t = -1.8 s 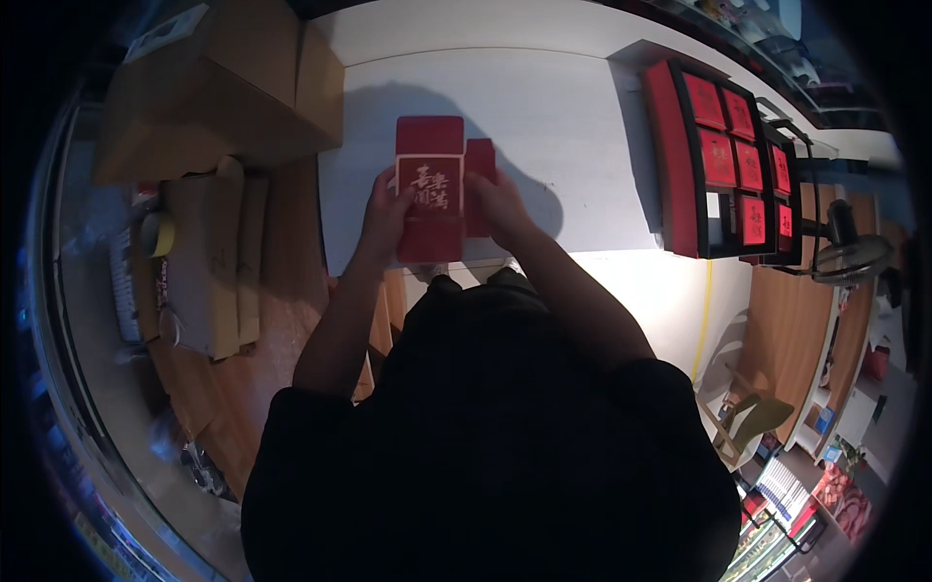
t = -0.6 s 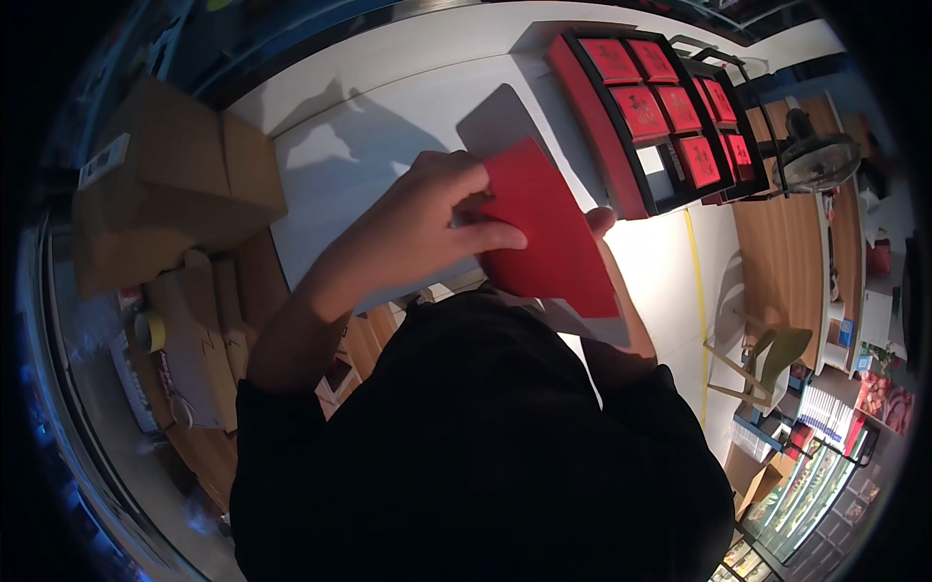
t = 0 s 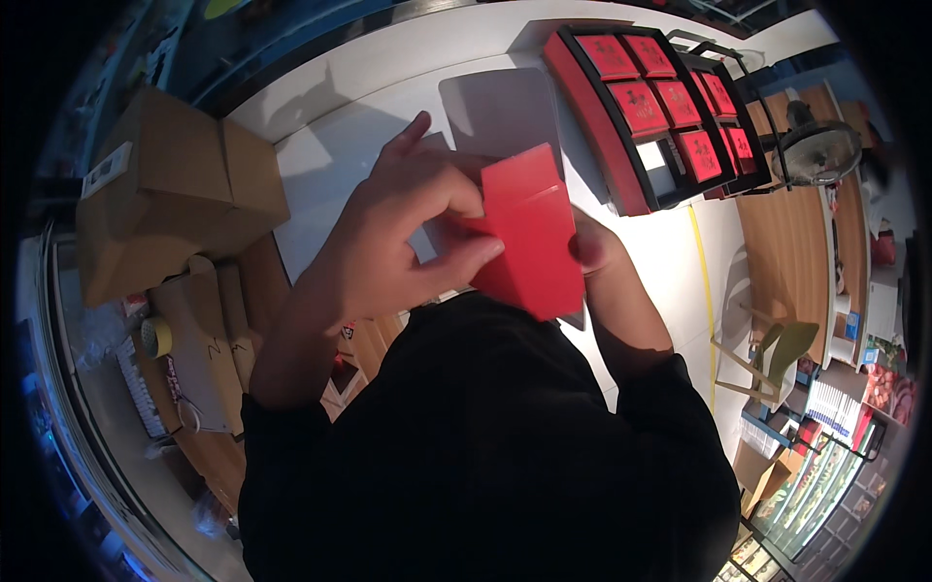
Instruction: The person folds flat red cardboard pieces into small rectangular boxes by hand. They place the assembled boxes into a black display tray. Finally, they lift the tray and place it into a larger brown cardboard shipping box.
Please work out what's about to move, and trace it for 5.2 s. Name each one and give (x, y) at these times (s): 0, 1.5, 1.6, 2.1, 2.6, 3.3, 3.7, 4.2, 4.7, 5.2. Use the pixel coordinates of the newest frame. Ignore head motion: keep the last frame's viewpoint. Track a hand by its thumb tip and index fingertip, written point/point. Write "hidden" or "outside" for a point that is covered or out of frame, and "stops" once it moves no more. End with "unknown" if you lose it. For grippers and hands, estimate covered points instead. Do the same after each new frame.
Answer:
small red cardboard box: (521, 218) (479, 202) (482, 210) (484, 220) (473, 224) (451, 222) (461, 235) (472, 240) (452, 184) (453, 188)
left hand: (484, 241)/(473, 221) (438, 235)/(388, 132) (453, 241)/(412, 138) (451, 223)/(435, 199) (442, 227)/(424, 204) (425, 217)/(372, 139) (449, 250)/(409, 182) (460, 246)/(427, 161) (491, 249)/(384, 128) (478, 241)/(391, 129)
right hand: (597, 245)/(475, 170) (503, 253)/(593, 115) (504, 257)/(574, 127) (512, 250)/(521, 205) (504, 249)/(531, 210) (500, 244)/(490, 142) (500, 276)/(487, 207) (495, 234)/(481, 185) (495, 173)/(487, 120) (490, 187)/(475, 121)

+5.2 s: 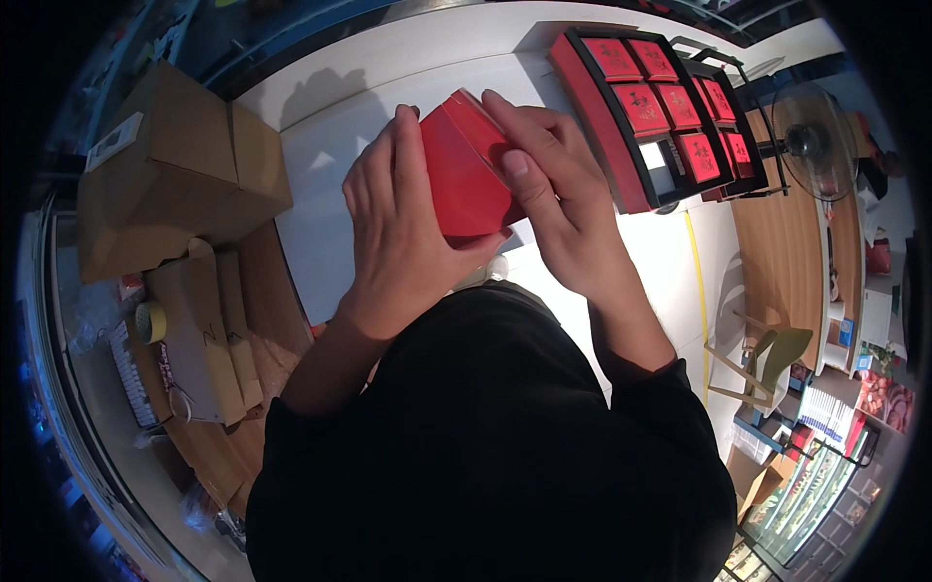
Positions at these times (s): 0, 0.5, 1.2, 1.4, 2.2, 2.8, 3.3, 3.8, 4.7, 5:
small red cardboard box: (469, 167) (459, 163) (459, 168) (457, 203) (500, 240) (495, 242) (501, 184) (471, 207) (448, 199) (466, 215)
left hand: (486, 226)/(414, 106) (483, 225)/(396, 104) (491, 228)/(408, 112) (464, 206)/(421, 98) (459, 169)/(449, 114) (483, 260)/(457, 210) (477, 213)/(444, 149) (461, 227)/(434, 193) (452, 227)/(400, 143) (456, 226)/(427, 145)
right hand: (507, 165)/(495, 104) (510, 187)/(483, 113) (489, 203)/(477, 136) (496, 224)/(474, 165) (567, 177)/(591, 89) (540, 212)/(547, 201) (517, 209)/(564, 129) (493, 238)/(498, 192) (495, 259)/(485, 176) (499, 234)/(487, 170)

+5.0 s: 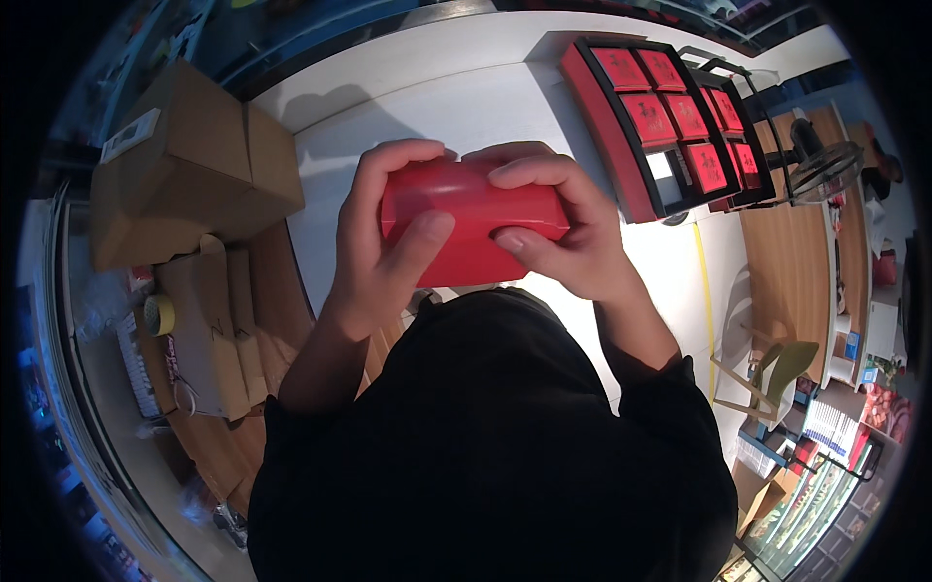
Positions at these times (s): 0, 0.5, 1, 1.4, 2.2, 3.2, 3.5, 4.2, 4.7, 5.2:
small red cardboard box: (472, 218) (492, 222) (496, 216) (475, 211) (485, 167) (470, 163) (468, 159) (496, 196) (523, 154) (633, 191)
left hand: (462, 229)/(436, 151) (483, 227)/(470, 161) (488, 259)/(500, 186) (470, 236)/(456, 163) (502, 239)/(436, 108) (486, 228)/(426, 102) (491, 225)/(420, 100) (478, 178)/(465, 130) (516, 210)/(483, 124) (589, 171)/(588, 142)
right hand: (504, 237)/(493, 175) (513, 235)/(505, 174) (504, 259)/(531, 135) (486, 242)/(484, 188) (523, 144)/(508, 110) (494, 148)/(474, 91) (482, 190)/(478, 102) (537, 206)/(542, 150) (501, 234)/(563, 157) (614, 269)/(685, 187)

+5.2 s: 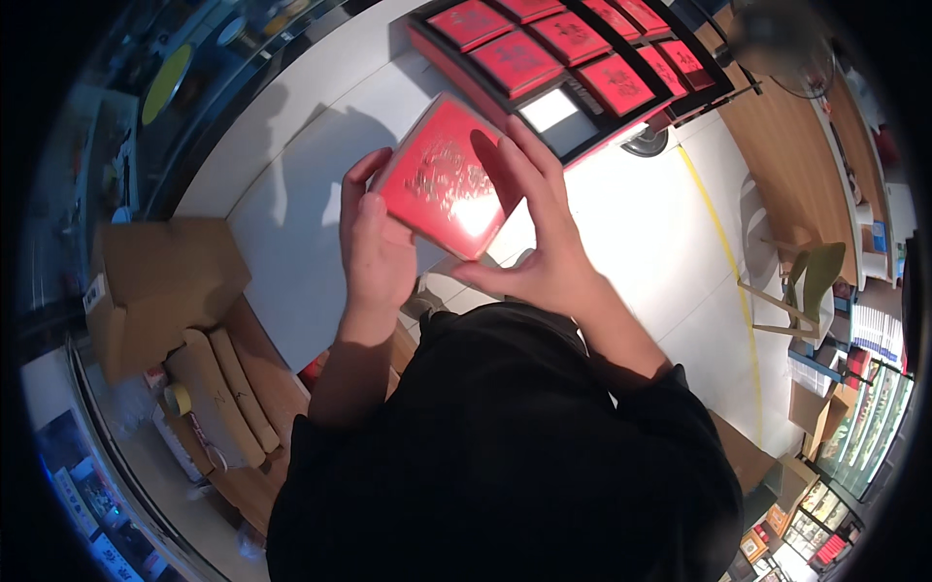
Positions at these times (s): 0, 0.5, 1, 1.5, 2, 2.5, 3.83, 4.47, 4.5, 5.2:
small red cardboard box: (444, 176) (614, 125) (606, 130) (571, 104) (566, 118) (566, 118) (552, 121) (557, 129) (557, 129) (538, 129)
left hand: (372, 188)/(391, 144) (621, 193)/(587, 135) (603, 150)/(593, 112) (521, 139)/(490, 125) (531, 136)/(511, 121) (530, 137)/(514, 123) (524, 135)/(511, 125) (490, 112)/(480, 119) (491, 108)/(481, 116) (473, 118)/(473, 103)
right hand: (462, 271)/(498, 141) (661, 173)/(660, 118) (636, 164)/(648, 87) (568, 141)/(584, 64) (562, 156)/(577, 84) (557, 151)/(577, 85) (544, 147)/(552, 94) (624, 83)/(638, 56) (634, 83)/(648, 58) (656, 69)/(657, 68)

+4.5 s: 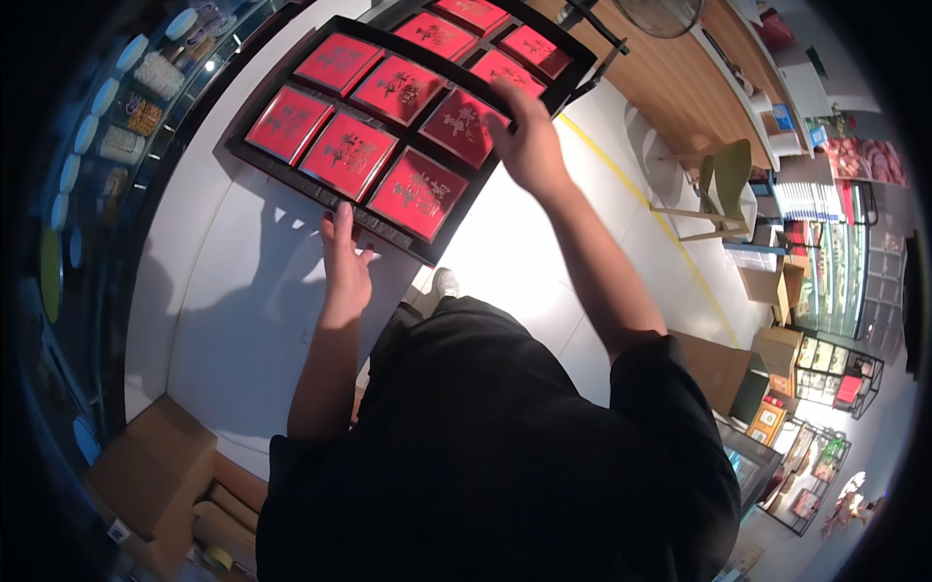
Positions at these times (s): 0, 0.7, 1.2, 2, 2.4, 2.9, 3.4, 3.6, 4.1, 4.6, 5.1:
small red cardboard box: (418, 194) (397, 218) (525, 57) (508, 75) (508, 85) (515, 89) (532, 82) (538, 79) (547, 72) stops
black display tray with red sides: (373, 128) (362, 128) (505, 6) (488, 23) (489, 33) (489, 34) (489, 31) (484, 30) (490, 27) stops
left hand: (345, 210)/(340, 206) (331, 233)/(325, 210) (469, 19)/(413, 11) (467, 52)/(439, 46) (463, 67)/(440, 57) (475, 72)/(454, 56) (484, 68)/(429, 73) (487, 73)/(432, 70) (496, 58)/(434, 73) stops
right hand: (483, 120)/(492, 83) (504, 91)/(505, 86) outside (575, 12)/outside (571, 22)/(548, 8) (569, 22)/(550, 9) (573, 18)/(554, 16) (576, 19)/(557, 18) (582, 18)/(564, 15) outside/(548, 13) outside/(548, 14)

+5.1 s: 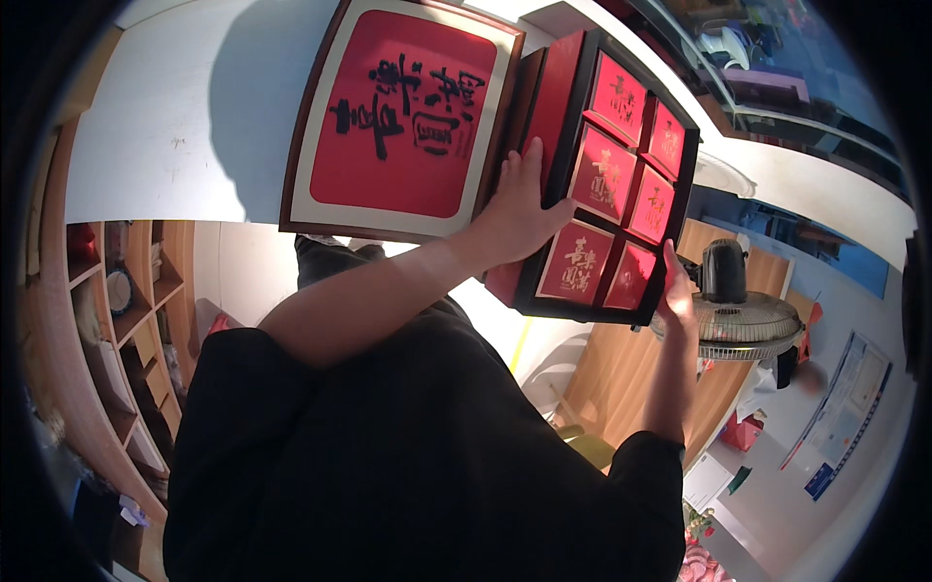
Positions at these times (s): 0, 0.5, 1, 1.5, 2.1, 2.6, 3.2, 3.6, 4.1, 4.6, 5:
brown-framed red lid with calligraphy: (403, 116) (403, 116) (403, 116) (403, 116) (403, 116) (403, 116) (403, 116) (403, 116) (403, 116) (401, 106) (332, 110)
left hand: (571, 203)/(523, 143) (576, 196)/(522, 140) (603, 37)/(579, 39) (599, 40)/(569, 37) (601, 38)/(569, 37) (603, 39)/(577, 51) (599, 38)/(562, 36) (562, 252)/(514, 184) (443, 218)/(419, 149) (314, 151)/(306, 144) (197, 213)/(214, 178)
right hand: (672, 241)/(645, 235) (672, 240)/(652, 232) (687, 184)/(673, 174) (682, 179)/(668, 172) (696, 137)/(667, 133) (695, 124)/(666, 118) (700, 118)/(668, 120) (689, 226)/(668, 222) (709, 245)/(708, 228) (424, 206)/(472, 178) (454, 260)/(509, 209)

